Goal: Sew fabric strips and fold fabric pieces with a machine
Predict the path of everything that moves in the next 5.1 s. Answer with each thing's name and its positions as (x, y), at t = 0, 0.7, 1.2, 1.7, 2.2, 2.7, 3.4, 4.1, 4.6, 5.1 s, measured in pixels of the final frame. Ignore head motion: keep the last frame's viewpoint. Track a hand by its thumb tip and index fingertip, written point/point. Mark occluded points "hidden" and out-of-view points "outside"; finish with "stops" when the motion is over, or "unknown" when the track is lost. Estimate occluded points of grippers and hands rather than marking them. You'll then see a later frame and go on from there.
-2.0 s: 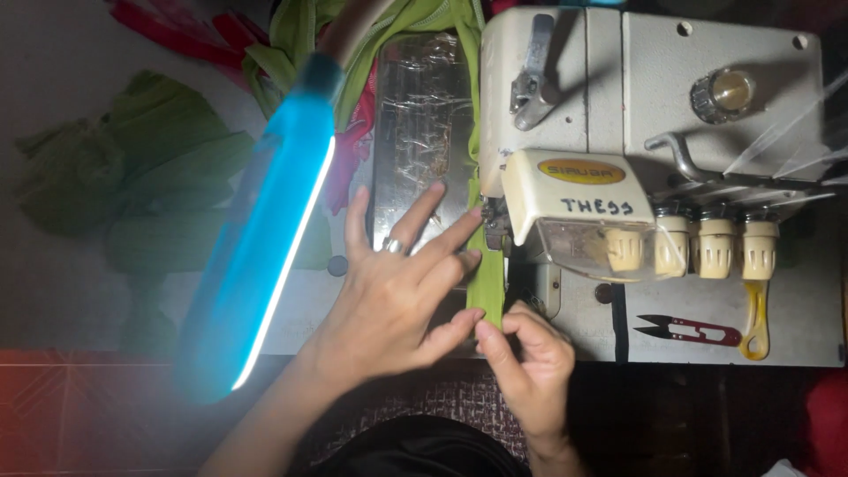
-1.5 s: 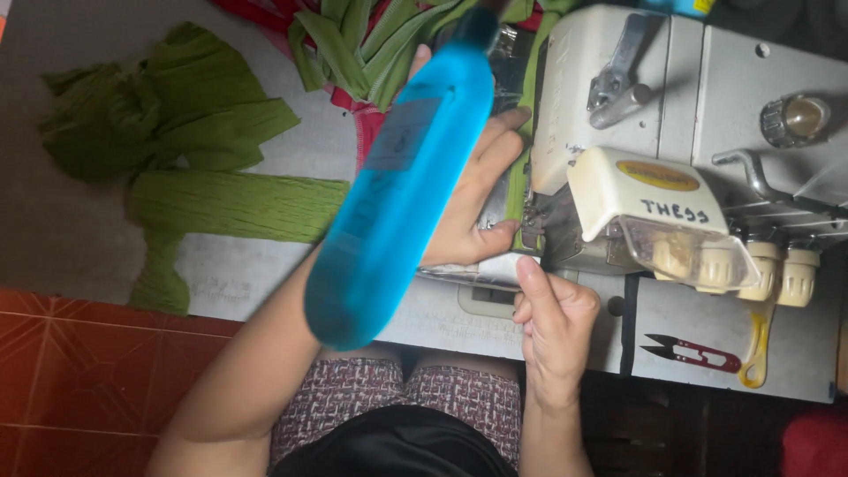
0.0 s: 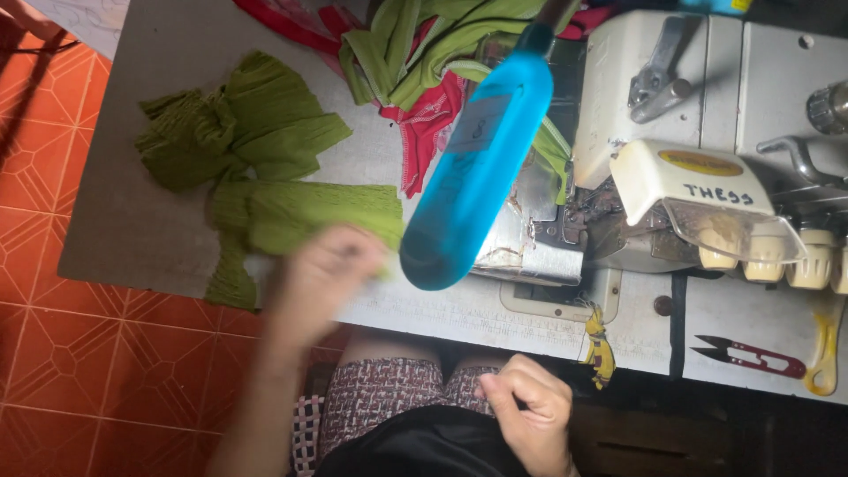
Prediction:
green fabric strip: (311, 231) (458, 294) (454, 325) (456, 319) (457, 323) (535, 323) (547, 311) (546, 297) (540, 307) (546, 299)
left hand: (374, 252)/(380, 250) (437, 339)/(410, 282) (397, 334)/(403, 322) (389, 301)/(394, 300) (385, 303)/(378, 289) (497, 275)/(510, 254) (558, 272)/(574, 247) (543, 372)/(558, 340) (525, 406)/(531, 397) (546, 438)/(536, 415)
right hand: (483, 375)/(480, 397) (496, 347)/(501, 330) (515, 348)/(519, 347) (516, 325)/(534, 345) (516, 333)/(525, 328) (548, 361)/(565, 357) (498, 396)/(509, 403) (524, 394)/(513, 380) (518, 403)/(507, 384) (529, 409)/(522, 407)

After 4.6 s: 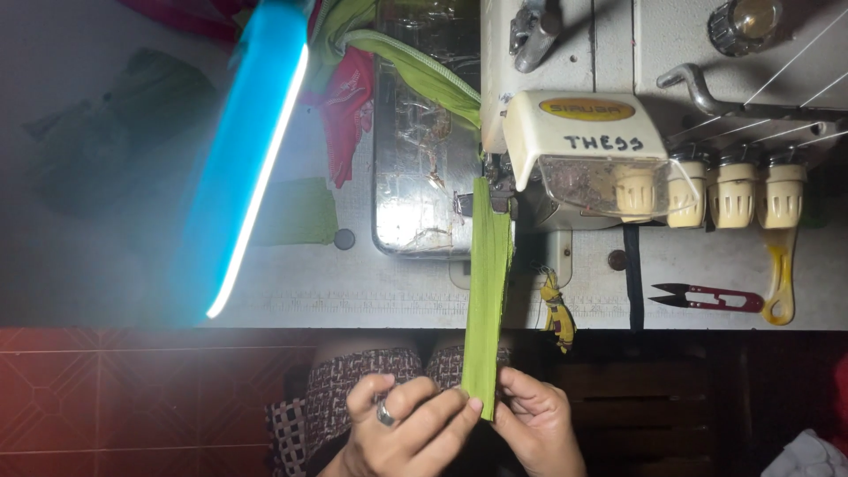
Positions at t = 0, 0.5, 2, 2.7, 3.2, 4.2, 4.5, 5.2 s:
green fabric strip: (488, 298) (491, 290) (466, 130) (461, 58) stops
green fabric strip: (289, 215) (289, 215) (289, 215) (215, 230) (174, 198) (380, 314) (371, 329) (366, 323)
left hand: (466, 417)/(475, 404) (487, 452)/(481, 423) (425, 99)/(398, 27) (326, 250)/(293, 241) (154, 198)/(165, 201) (333, 341)/(317, 324) (310, 331)/(310, 328) (311, 315)/(296, 318)
right hand: (477, 400)/(465, 381) (486, 407)/(479, 405) (484, 302)/(490, 359) (424, 383)/(455, 426) (297, 307)/(302, 247) (448, 341)/(446, 331) (448, 341)/(453, 342) (450, 320)/(465, 329)

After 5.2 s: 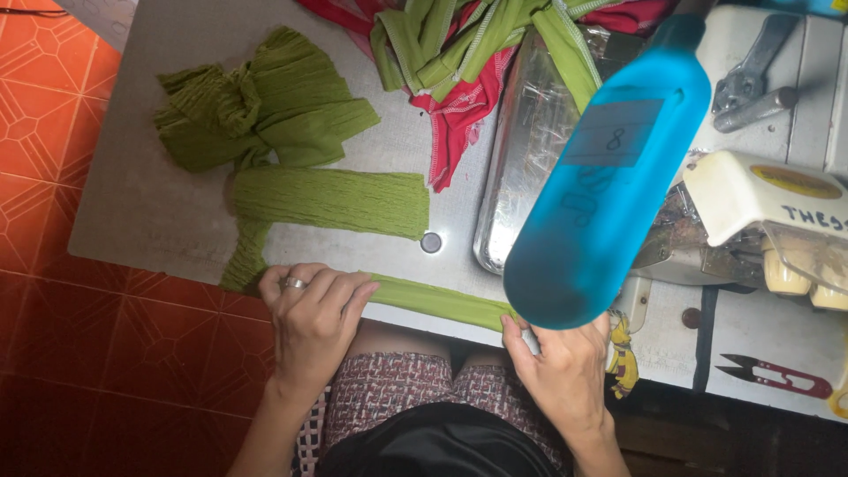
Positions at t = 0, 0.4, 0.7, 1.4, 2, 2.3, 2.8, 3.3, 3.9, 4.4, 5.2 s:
green fabric strip: (437, 301) (449, 302) (580, 310) (595, 299) (606, 278) (608, 235) (603, 158) (645, 109) stops
green fabric strip: (331, 201) (331, 201) (331, 201) (331, 201) (331, 201) (331, 201) (331, 201) (331, 201) (341, 190) (297, 148) (491, 297)
left hand: (378, 284)/(366, 284) (377, 281)/(375, 278) (574, 249)/(592, 236) (596, 305)/(621, 250) (583, 325)/(599, 265) (591, 318)/(585, 270) (594, 229)/(574, 182) (505, 32)/(529, 23) (397, 209)/(396, 213) (254, 109)/(257, 110) (492, 355)/(477, 318)
right hand: (510, 316)/(523, 328) (519, 331)/(519, 330) (554, 379)/(573, 344) (520, 410)/(520, 413) (548, 378)/(551, 396) (563, 335)/(567, 353) (593, 246)/(596, 297) (536, 339)/(537, 385) (417, 306)/(423, 257) (393, 269)/(405, 214) (528, 365)/(568, 340)

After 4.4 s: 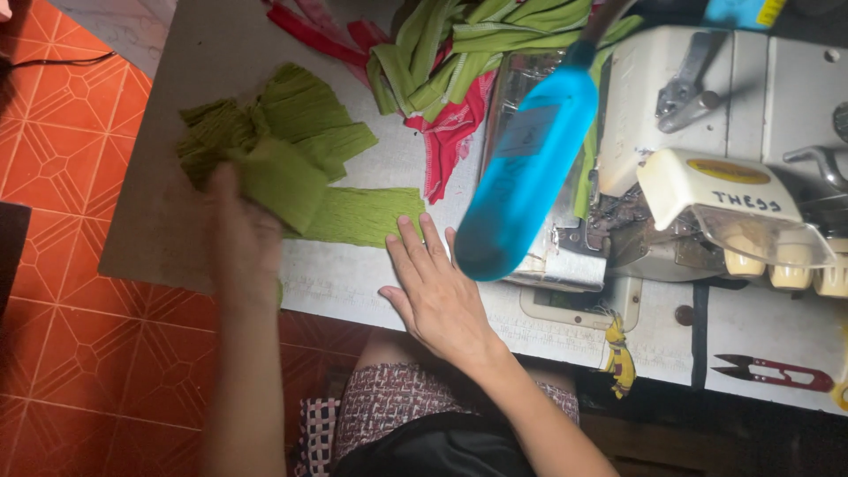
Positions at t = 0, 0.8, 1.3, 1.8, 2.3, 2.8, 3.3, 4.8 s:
green fabric strip: (285, 182) (476, 314) (462, 331) (452, 322) (465, 323) (562, 335) (570, 327) (576, 162)
left hand: (245, 150)/(249, 149) (481, 372)/(461, 336) (390, 330)/(394, 329) (391, 308)/(391, 304) (392, 305)/(389, 306) (583, 254)/(589, 236) (583, 326)/(595, 261) (570, 233)/(552, 187)
right hand: (380, 291)/(391, 238) (515, 381)/(552, 355) (526, 358)/(523, 354) (538, 336)/(549, 366) (523, 344)/(526, 341) (529, 410)/(543, 381) (518, 426)/(520, 433) (570, 265)/(566, 320)

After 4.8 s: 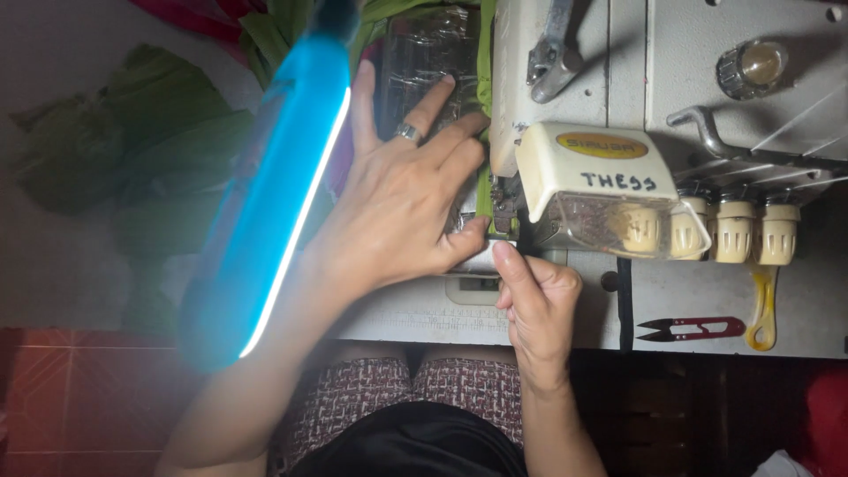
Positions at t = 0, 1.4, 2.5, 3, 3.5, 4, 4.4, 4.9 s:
green fabric strip: (484, 139) (508, 57) stops
green fabric strip: (186, 223) (178, 202) (397, 321) (402, 320) (392, 320) (516, 315) (504, 321) (513, 308)
left hand: (491, 219)/(469, 168) (166, 207)/(181, 213) (330, 325)/(329, 324) (334, 303)/(327, 307) (333, 314)/(326, 303) (525, 244)/(537, 220) (509, 239)/(507, 243) (531, 295)/(525, 231)
right hand: (501, 249)/(502, 308) (344, 309)/(342, 248) (473, 330)/(472, 331) (467, 321)/(477, 330) (467, 322)/(469, 320) (499, 375)/(512, 350) (466, 399)/(472, 405) (486, 402)/(503, 388)

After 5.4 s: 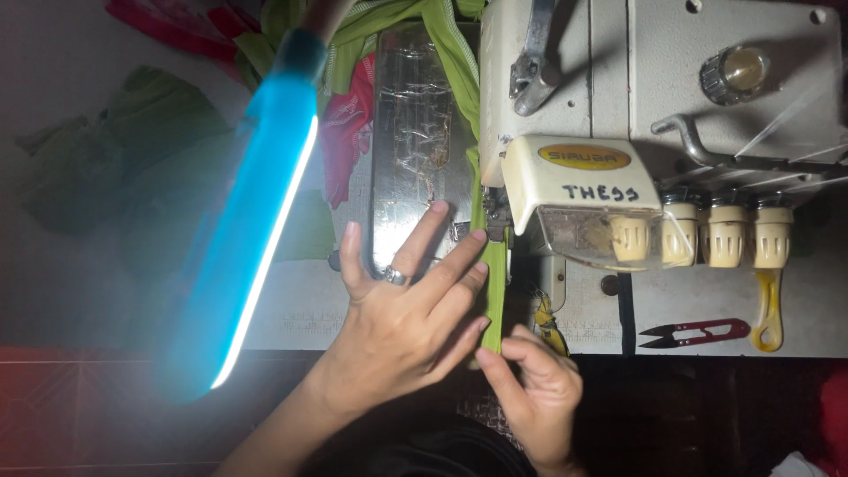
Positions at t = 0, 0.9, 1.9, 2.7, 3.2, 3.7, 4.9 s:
green fabric strip: (493, 265) (495, 153) hidden hidden hidden (514, 164) (514, 164)
green fabric strip: (294, 228) (294, 228) (262, 267) (371, 329) (366, 324) (361, 322) (514, 306)
left hand: (485, 316)/(477, 277) (423, 77)/(471, 14) (356, 278)/(356, 283) (317, 339)/(314, 335) (315, 315)/(293, 324) (313, 311)/(300, 309) (526, 302)/(524, 244)
right hand: (482, 347)/(483, 363) (475, 320)/(484, 369) (414, 349)/(407, 329) (444, 343)/(444, 336) (430, 318)/(461, 338) (438, 324)/(448, 326) (478, 400)/(487, 406)

